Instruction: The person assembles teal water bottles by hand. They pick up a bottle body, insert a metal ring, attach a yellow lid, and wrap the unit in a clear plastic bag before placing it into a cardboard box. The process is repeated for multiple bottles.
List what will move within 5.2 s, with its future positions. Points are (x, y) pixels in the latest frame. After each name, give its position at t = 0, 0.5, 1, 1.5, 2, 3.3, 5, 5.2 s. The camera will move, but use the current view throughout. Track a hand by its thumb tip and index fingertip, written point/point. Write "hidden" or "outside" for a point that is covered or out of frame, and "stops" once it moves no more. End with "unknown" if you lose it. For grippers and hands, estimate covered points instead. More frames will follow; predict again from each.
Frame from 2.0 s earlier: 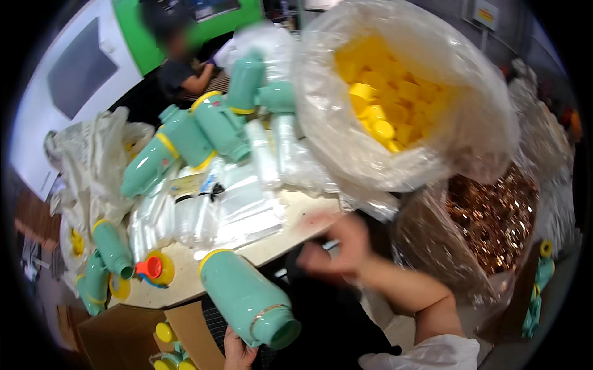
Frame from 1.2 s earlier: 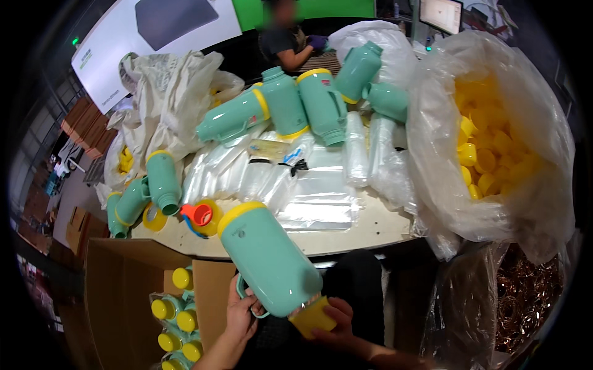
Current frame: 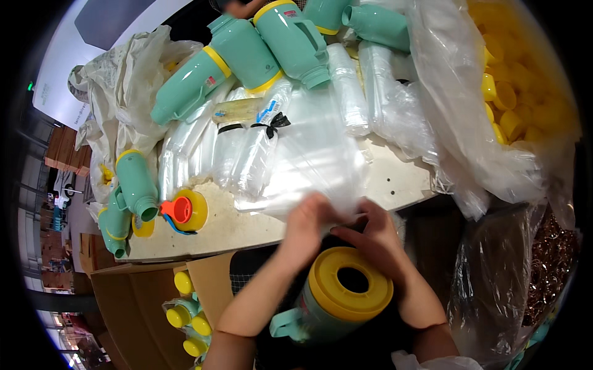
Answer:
teal bottle with yellow base: (332, 298) (332, 298) (332, 298) (332, 298) (264, 296) hidden hidden hidden
teal bottle with yellow base: (190, 85) (190, 85) (190, 85) (190, 85) (190, 85) (194, 81) (321, 313) (315, 319)
clear plastic bag: (320, 166) (329, 193) (342, 199) (368, 230) (251, 286) hidden hidden hidden
left hand: (312, 189)/(322, 196) (319, 229)/(329, 237) (313, 232)/(324, 243) (309, 253)/(309, 245) (270, 346)/(249, 338) (279, 308)/(259, 295) (293, 278)/(295, 251) (295, 291)/(287, 256)
right hand: (345, 223)/(350, 217) (367, 231)/(361, 228) (374, 228)/(374, 227) (420, 235)/(419, 234) (308, 349)/(300, 323) (199, 115)/(193, 104) (520, 243)/(524, 230) (331, 261)/(323, 258)

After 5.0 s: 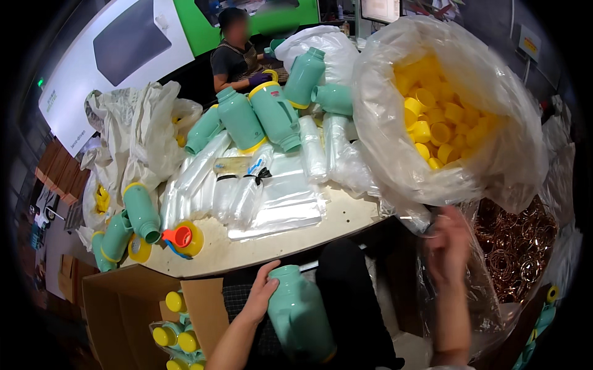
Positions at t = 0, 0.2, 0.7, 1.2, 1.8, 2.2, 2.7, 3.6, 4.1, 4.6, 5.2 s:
teal bottle with yellow base: (300, 314) (296, 316) (300, 320) (293, 321) (294, 329) (299, 319) (280, 273) (249, 268) (297, 301) (318, 306) (315, 296)
yellow lid: hidden hidden hidden hidden hidden hidden hidden (300, 301) (285, 349) (272, 318) (273, 330)
copper metal ring: hidden (285, 283) (294, 298) (289, 306) (291, 321) (293, 300) (305, 300) (278, 287) hidden hidden hidden
left hand: (275, 281)/(276, 264) (277, 288)/(270, 264) (282, 298)/(278, 280) (279, 313)/(269, 294) (275, 302)/(281, 295) (271, 279)/(272, 272) (252, 290)/(266, 284) (243, 300)/(236, 285) (266, 327)/(264, 305) (290, 222)/(287, 221) (283, 232)/(287, 238)
right hand: (455, 227)/(454, 217) (304, 266)/(297, 265) (308, 288)/(303, 278) (307, 300)/(304, 285) (300, 296)/(293, 287) (294, 296)/(293, 268) (366, 230)/(376, 202) (321, 306)/(317, 273) (341, 281)/(337, 264) (328, 289)/(315, 266) (312, 233)/(313, 231)

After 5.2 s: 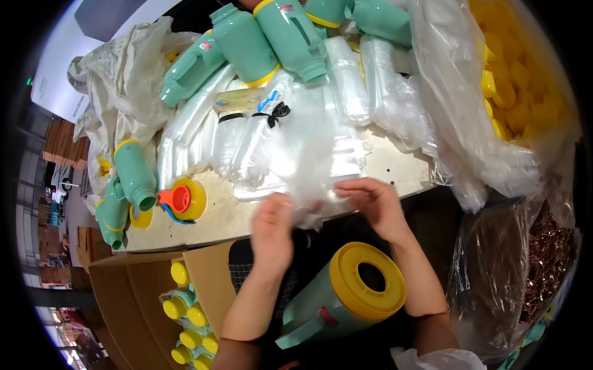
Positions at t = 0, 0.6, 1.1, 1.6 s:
teal bottle with yellow base: (341, 298) (332, 296) (170, 312) (222, 353)
yellow lid: (286, 340) (287, 344) (237, 348) (220, 358)
clear plastic bag: (306, 166) (358, 227) (160, 306) (225, 355)
left hand: (303, 203)/(309, 211) (305, 289)/(289, 249) (210, 350)/(201, 347) (195, 339)/(192, 339)
right hand: (344, 205)/(345, 201) (389, 274)/(389, 272) (240, 361)/(222, 335) (259, 305)/(246, 289)

